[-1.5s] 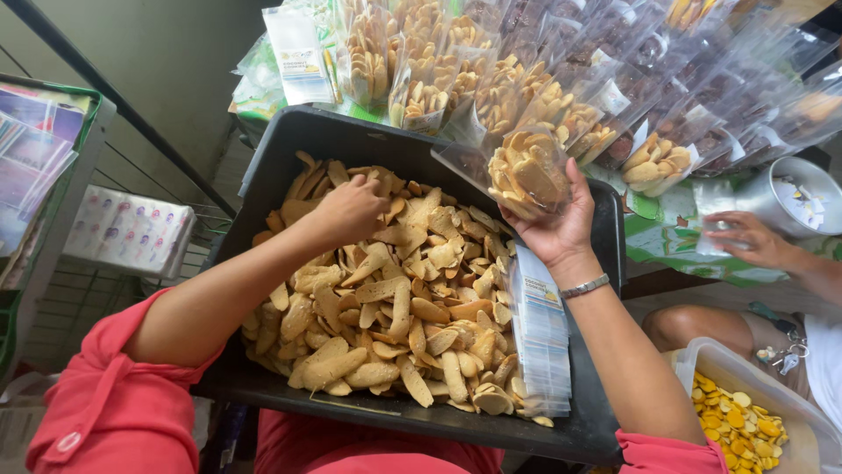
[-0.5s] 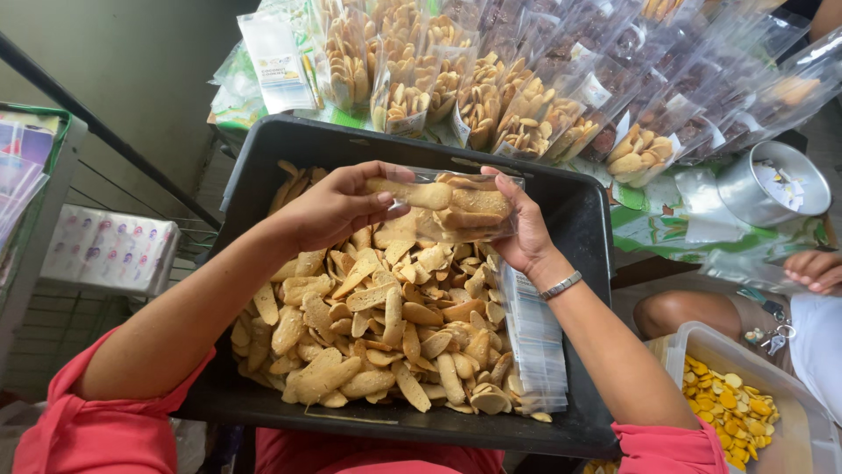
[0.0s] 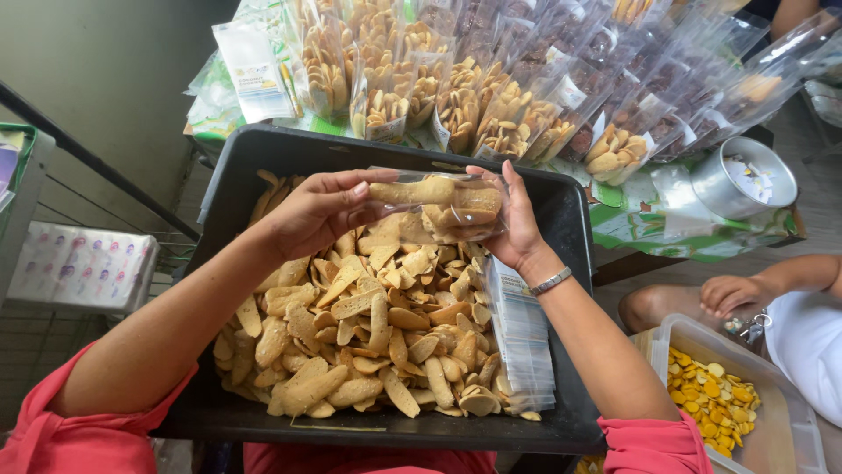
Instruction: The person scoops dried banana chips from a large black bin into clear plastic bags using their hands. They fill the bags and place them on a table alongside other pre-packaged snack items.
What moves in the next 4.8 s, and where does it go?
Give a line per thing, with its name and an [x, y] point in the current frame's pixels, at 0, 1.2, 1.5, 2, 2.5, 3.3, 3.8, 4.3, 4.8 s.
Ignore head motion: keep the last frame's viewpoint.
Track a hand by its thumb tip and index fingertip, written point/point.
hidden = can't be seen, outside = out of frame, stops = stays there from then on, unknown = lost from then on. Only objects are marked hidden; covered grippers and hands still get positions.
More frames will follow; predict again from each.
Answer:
clear bag full of banana chips: [450, 207] [428, 211] [414, 224] [416, 226] [398, 132] outside stops
clear plastic bag with label: [513, 296] [513, 296] [513, 296] [513, 296] [513, 296] [510, 285] [507, 282] [431, 209] [392, 182]
left hand: [364, 188]/[394, 177] [370, 233]/[397, 189] [407, 233]/[416, 225] [404, 193]/[384, 197] unknown
right hand: [510, 163]/[465, 171] [470, 194]/[415, 218] [469, 199]/[405, 210] [469, 200]/[418, 217] [480, 188]/[452, 200] [464, 253]/[489, 241] [486, 269]/[481, 251] [456, 214]/[456, 191] [464, 198]/[463, 183]

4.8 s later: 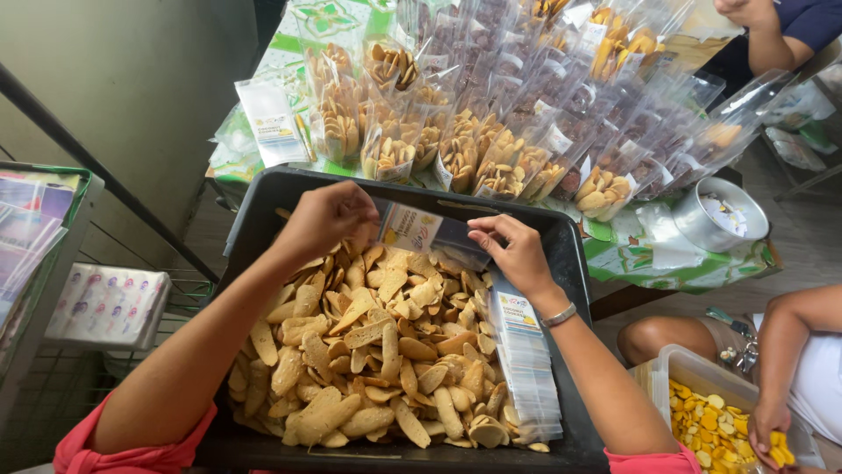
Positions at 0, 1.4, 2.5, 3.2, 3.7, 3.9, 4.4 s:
clear plastic bag with label: [432, 234] [385, 246] [400, 251] [421, 247] [376, 280] [367, 285] [334, 297]
left hand: [373, 213]/[371, 212] [435, 287]/[424, 278] [431, 307]/[414, 296] [400, 266]/[401, 260] [406, 287]/[416, 241] [428, 286]/[417, 246] [419, 311]/[433, 287]
right hand: [473, 238]/[472, 224] [435, 290]/[429, 248] [432, 291]/[428, 263] [450, 276]/[432, 255] [369, 375]/[345, 330] [364, 381]/[343, 349] [445, 242]/[406, 245]

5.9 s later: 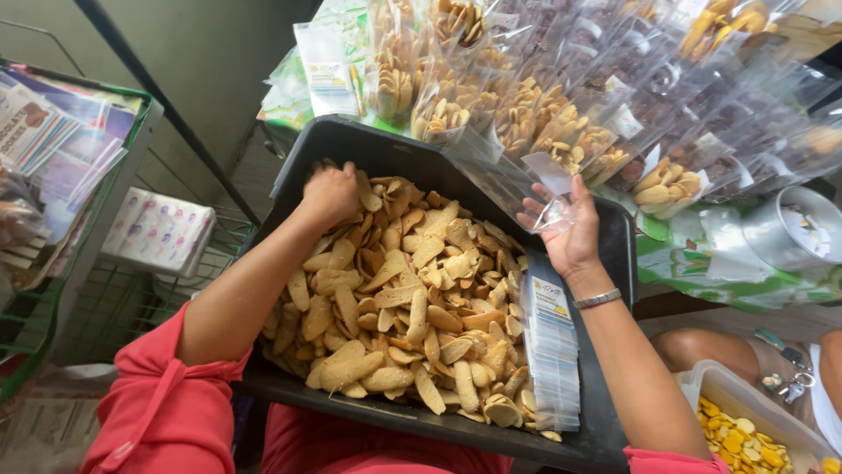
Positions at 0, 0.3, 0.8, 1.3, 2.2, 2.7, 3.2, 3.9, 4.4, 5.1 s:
clear plastic bag with label: [513, 182] [498, 187] [489, 191] [486, 193] [483, 191] [484, 197] [491, 190] stops
left hand: [347, 195]/[345, 173] [352, 191]/[349, 166] [351, 188]/[352, 167] [362, 194]/[354, 159] [373, 186]/[355, 166] [358, 240]/[372, 186] [412, 219]/[406, 193] [402, 254]/[420, 228] [391, 246]/[417, 228] [403, 256]/[396, 235]
right hand: [581, 181]/[550, 178] [571, 185]/[542, 182] [559, 191]/[542, 186] [554, 193]/[536, 189] [548, 190]/[534, 186] [546, 190]/[531, 190] [561, 187]/[542, 187] [572, 185]/[545, 184] stops

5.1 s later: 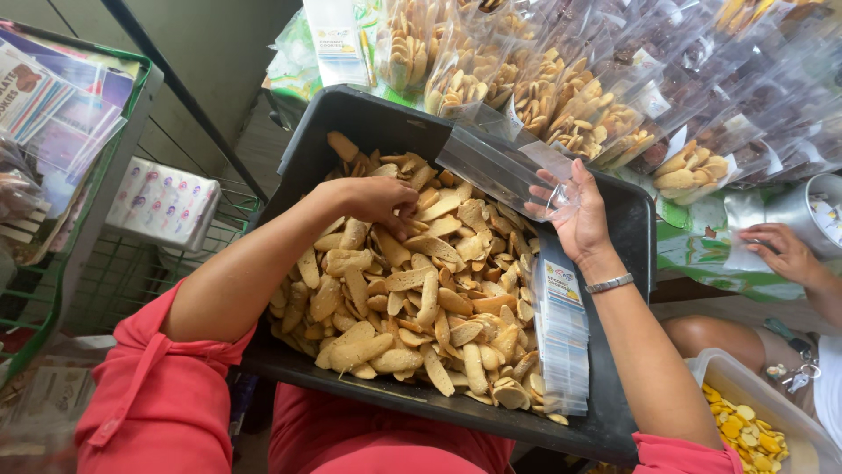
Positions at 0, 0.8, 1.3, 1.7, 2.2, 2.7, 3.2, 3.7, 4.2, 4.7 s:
stacked handful of banana chips: [405, 217] [418, 228] [433, 224] [420, 153] [429, 198] [451, 228] [445, 228] [442, 209] [442, 151] [452, 152]
left hand: [407, 238]/[400, 216] [402, 250]/[405, 222] [440, 269]/[449, 212] [425, 182]/[411, 162] [426, 220]/[421, 178] [445, 249]/[440, 224] [432, 262]/[454, 205] [428, 230]/[453, 196] [429, 178]/[444, 133] [436, 179]/[466, 136]
right hand: [582, 164]/[550, 164] [585, 165]/[554, 167] [585, 166]/[553, 166] [588, 164]/[554, 164] [592, 162]/[556, 162] [593, 166]/[559, 166] [597, 162]/[562, 162] [599, 161]/[563, 162] [587, 166]/[566, 182] [595, 164]/[571, 181]

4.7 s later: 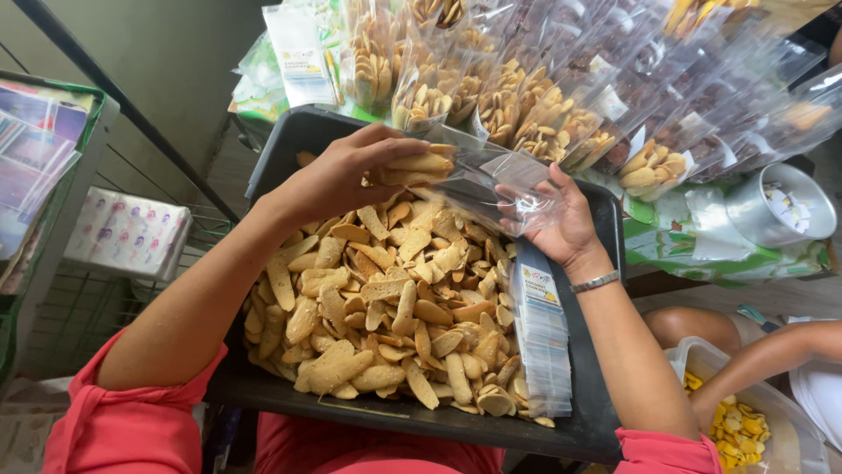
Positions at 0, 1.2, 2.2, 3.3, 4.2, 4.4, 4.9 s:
clear plastic bag with label: [480, 179] [457, 215] [501, 170] [512, 174] [514, 169] stops
stacked handful of banana chips: [418, 165] [447, 224] [510, 186] [519, 188] [521, 183] stops
long banana chip slices: hidden hidden hidden [448, 223] [450, 232] [452, 229] [436, 236]
left hand: [404, 192]/[430, 149] [431, 246]/[464, 205] [370, 246]/[380, 224] [431, 257]/[426, 215] [430, 240]/[419, 227] [450, 237]/[437, 210] [443, 221]/[456, 201]
right hand: [558, 168]/[537, 185] [509, 187]/[466, 198] [577, 164]/[535, 153] [589, 167]/[548, 154] [594, 166]/[551, 150] [591, 165]/[548, 150] [598, 166]/[553, 148]

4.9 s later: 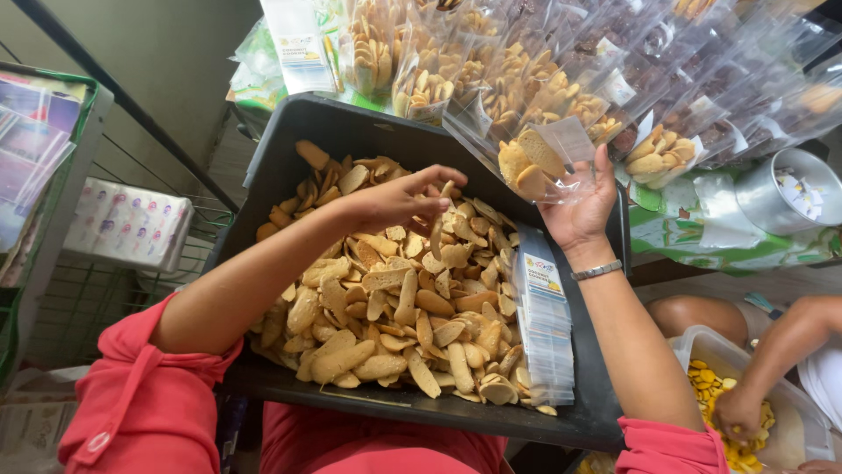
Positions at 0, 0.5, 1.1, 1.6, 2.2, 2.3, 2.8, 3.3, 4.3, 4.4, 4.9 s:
long banana chip slices: [439, 220] [446, 237] [439, 233] [446, 250] [452, 242] [456, 239] hidden hidden hidden hidden hidden
left hand: [447, 204]/[460, 184] [428, 232]/[463, 221] [428, 239]/[434, 234] [433, 250]/[445, 231] [433, 237]/[440, 226] [437, 232]/[443, 227] [438, 222]/[423, 220] [440, 223]/[422, 225] [433, 273]/[422, 245] [429, 266]/[424, 247] [434, 265]/[430, 259]

